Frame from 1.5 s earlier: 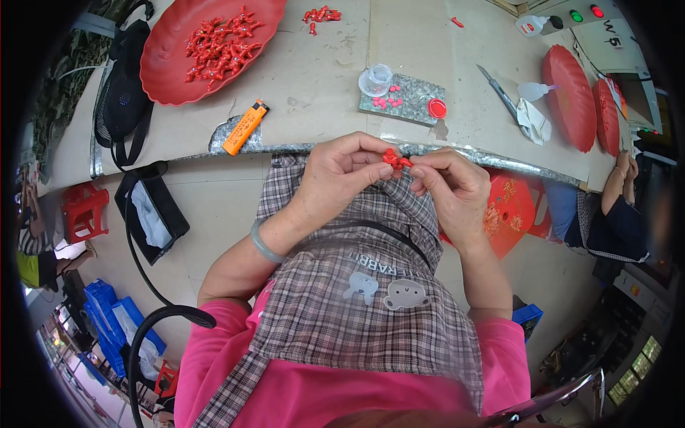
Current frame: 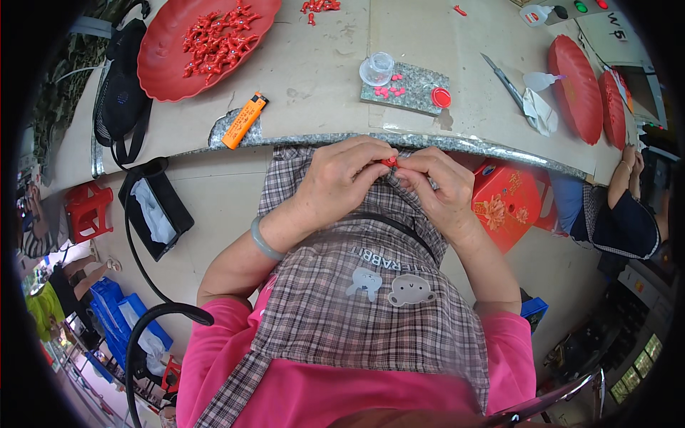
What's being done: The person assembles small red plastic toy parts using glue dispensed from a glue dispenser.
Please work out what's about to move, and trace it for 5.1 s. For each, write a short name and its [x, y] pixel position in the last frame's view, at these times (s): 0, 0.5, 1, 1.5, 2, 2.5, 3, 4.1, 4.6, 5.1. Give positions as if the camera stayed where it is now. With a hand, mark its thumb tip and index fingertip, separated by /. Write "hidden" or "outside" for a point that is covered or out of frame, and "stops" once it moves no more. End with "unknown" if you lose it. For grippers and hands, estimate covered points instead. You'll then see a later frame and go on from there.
red plastic toy figure: [390, 163] [387, 157] [388, 164] [382, 165] [389, 167] [375, 166] [364, 169] [373, 167] [377, 170] [376, 175]
left hand: [384, 167]/[390, 154] [381, 163]/[386, 149] [382, 170]/[387, 156] [377, 169]/[383, 156] [382, 174]/[385, 161] [371, 175]/[373, 160] [360, 174]/[363, 161] [367, 174]/[371, 160] [368, 170]/[377, 157] [369, 180]/[376, 167]
right hand: [399, 173]/[402, 163] [397, 171]/[400, 155] [398, 173]/[401, 166] [395, 172]/[396, 166] [396, 170]/[400, 167] [385, 169]/[388, 167] [374, 177]/[377, 167] [384, 177]/[385, 168] [392, 172]/[388, 165] [387, 183]/[386, 173]

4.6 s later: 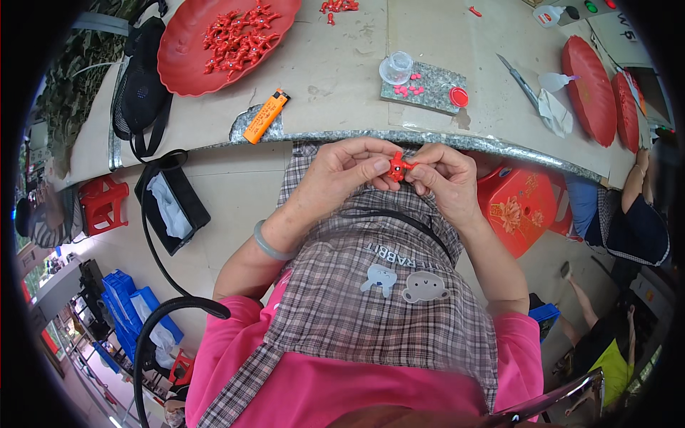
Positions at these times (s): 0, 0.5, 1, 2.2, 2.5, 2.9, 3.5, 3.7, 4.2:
red plastic toy figure: [397, 167] [396, 172] [392, 171] [364, 157] [355, 157] [368, 151] [380, 161] [381, 161] [389, 162]
small red plastic toy limb: hidden hidden hidden [352, 6] outside [410, 134] [409, 165] [408, 164] [415, 163]
left hand: [389, 166]/[397, 154] [389, 177]/[396, 164] [385, 177]/[391, 165] [368, 168]/[375, 151] [370, 165]/[364, 154] [387, 161]/[392, 149] [395, 169]/[397, 157] [394, 168]/[397, 156] [402, 172]/[405, 158]
right hand: [412, 170]/[408, 163] [407, 181]/[406, 171] [404, 176]/[402, 170] [362, 6]/outside outside [416, 136]/[412, 118] [411, 171]/[412, 146] [409, 171]/[410, 149] [421, 164]/[422, 157]

